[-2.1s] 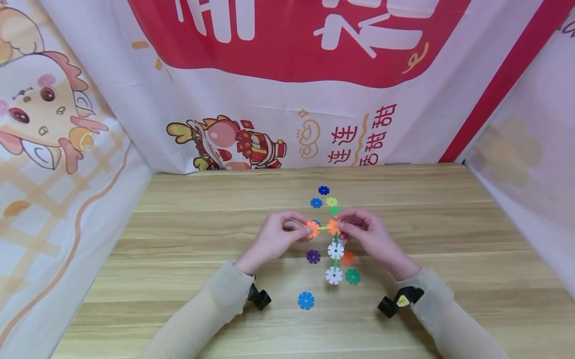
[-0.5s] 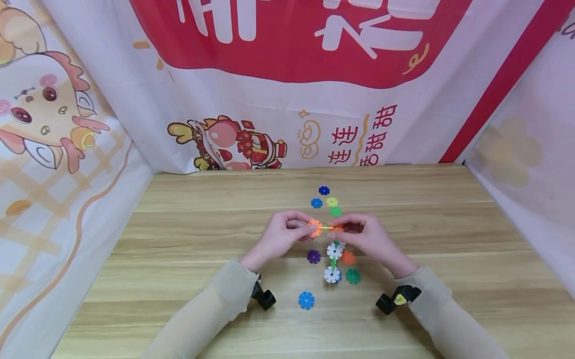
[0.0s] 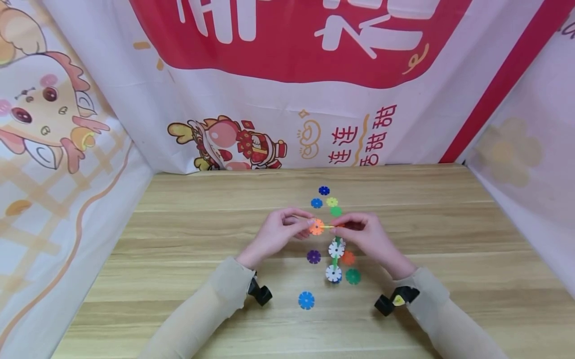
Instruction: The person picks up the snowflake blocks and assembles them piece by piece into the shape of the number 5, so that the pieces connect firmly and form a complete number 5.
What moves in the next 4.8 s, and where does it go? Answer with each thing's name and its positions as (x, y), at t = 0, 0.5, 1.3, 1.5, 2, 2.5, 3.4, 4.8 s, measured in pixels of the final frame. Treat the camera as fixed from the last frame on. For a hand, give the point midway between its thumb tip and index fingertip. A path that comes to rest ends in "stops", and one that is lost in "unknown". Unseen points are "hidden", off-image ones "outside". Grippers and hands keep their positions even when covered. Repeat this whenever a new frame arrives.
blue snowflake block: (316, 224) (316, 224) (313, 222) (315, 222) (313, 222) (310, 225) (313, 230) (316, 236)
left hand: (307, 219) (309, 212) (312, 224) (311, 223) (308, 224) (306, 227) (310, 232) (311, 239)

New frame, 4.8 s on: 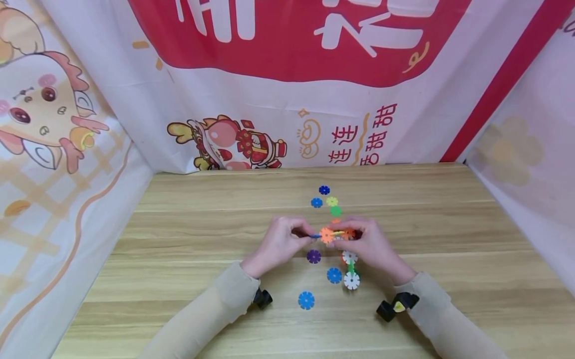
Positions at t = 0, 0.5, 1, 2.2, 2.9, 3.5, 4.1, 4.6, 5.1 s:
multicolored snowflake block assembly: (348, 235) (349, 236) (347, 235) (354, 229) (359, 226) (358, 227) stops
blue snowflake block: (315, 236) (318, 237) (317, 233) (322, 225) (326, 220) (326, 222) (326, 224) (325, 225) (323, 228)
purple snowflake block: (314, 256) (314, 256) (314, 256) (314, 256) (314, 256) (316, 258) (313, 249) (309, 228) (311, 229)
left hand: (311, 239) (313, 239) (313, 237) (309, 227) (313, 251) (312, 257) (310, 250) (307, 226) (308, 226)
right hand: (324, 236) (325, 235) (323, 234) (328, 225) (334, 220) (333, 222) (333, 224) (332, 225) (330, 228)

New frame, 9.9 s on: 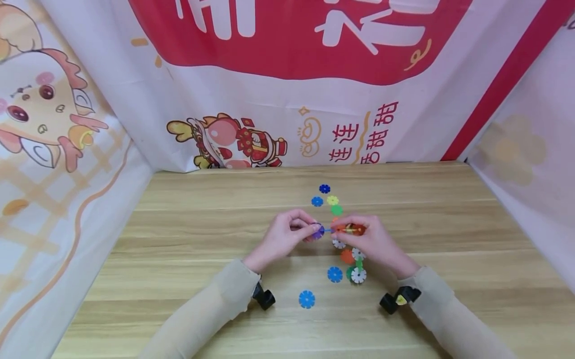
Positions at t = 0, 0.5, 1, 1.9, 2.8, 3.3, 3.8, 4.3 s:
multicolored snowflake block assembly: (357, 230) (351, 220) (347, 212) (330, 203) (319, 200) (309, 194) stops
blue snowflake block: (328, 230) (321, 226) (318, 222) (319, 230) (313, 227) (305, 220) stops
purple snowflake block: (317, 231) (311, 229) (309, 227) (315, 240) (309, 238) (303, 231) stops
left hand: (313, 227) (305, 224) (302, 222) (315, 242) (309, 239) (303, 233) stops
right hand: (327, 231) (336, 220) (344, 226) (336, 207) (335, 202) (348, 214) (333, 241) (328, 233)

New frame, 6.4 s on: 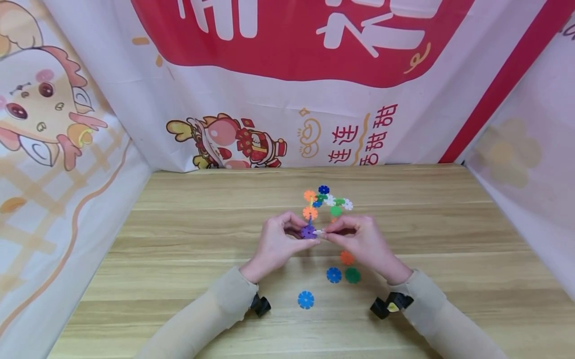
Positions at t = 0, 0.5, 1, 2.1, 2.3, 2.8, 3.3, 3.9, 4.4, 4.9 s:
multicolored snowflake block assembly: (311, 198) (303, 189) (301, 189) (302, 189) (302, 189) (303, 190) (306, 190) stops
blue snowflake block: (310, 223) (303, 214) (300, 214) (302, 214) (302, 214) (303, 216) (306, 217) stops
purple snowflake block: (308, 232) (302, 225) (300, 224) (301, 225) (301, 225) (302, 227) stops
white snowflake block: (321, 233) (315, 225) (312, 224) (314, 225) (314, 225) (315, 226) stops
orange snowflake block: (347, 257) (347, 257) (347, 258) (339, 237) (334, 235) (332, 230) stops
left hand: (308, 233) (303, 226) (301, 224) (302, 226) (302, 226) (303, 227) (306, 228) (308, 228) (309, 227) (306, 223)
right hand: (319, 235) (331, 233) (340, 257) (335, 237) (330, 234) (328, 226) stops

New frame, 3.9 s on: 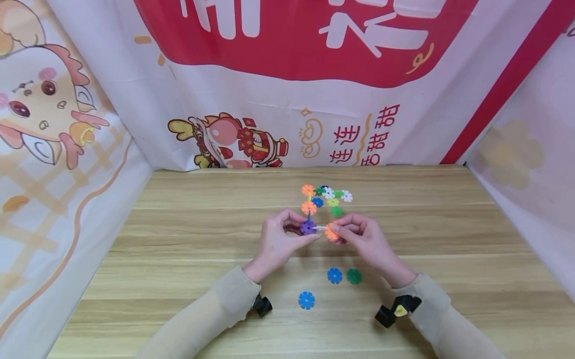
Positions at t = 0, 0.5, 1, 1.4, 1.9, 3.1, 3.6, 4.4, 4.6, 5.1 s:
multicolored snowflake block assembly: (309, 191) (312, 189) (310, 187) (313, 188) (309, 186) (300, 187) (291, 200) (284, 209) stops
blue snowflake block: (309, 217) (311, 216) (309, 215) (310, 214) (308, 215) (311, 214) hidden hidden hidden (308, 236)
purple snowflake block: (308, 228) (309, 226) (308, 226) (308, 227) hidden (316, 225) (316, 234) (314, 239) (314, 242) (318, 238)
orange snowflake block: (332, 232) (333, 230) (332, 230) (332, 229) (331, 229) (336, 218) (332, 223) (327, 227) (326, 228) (321, 217)

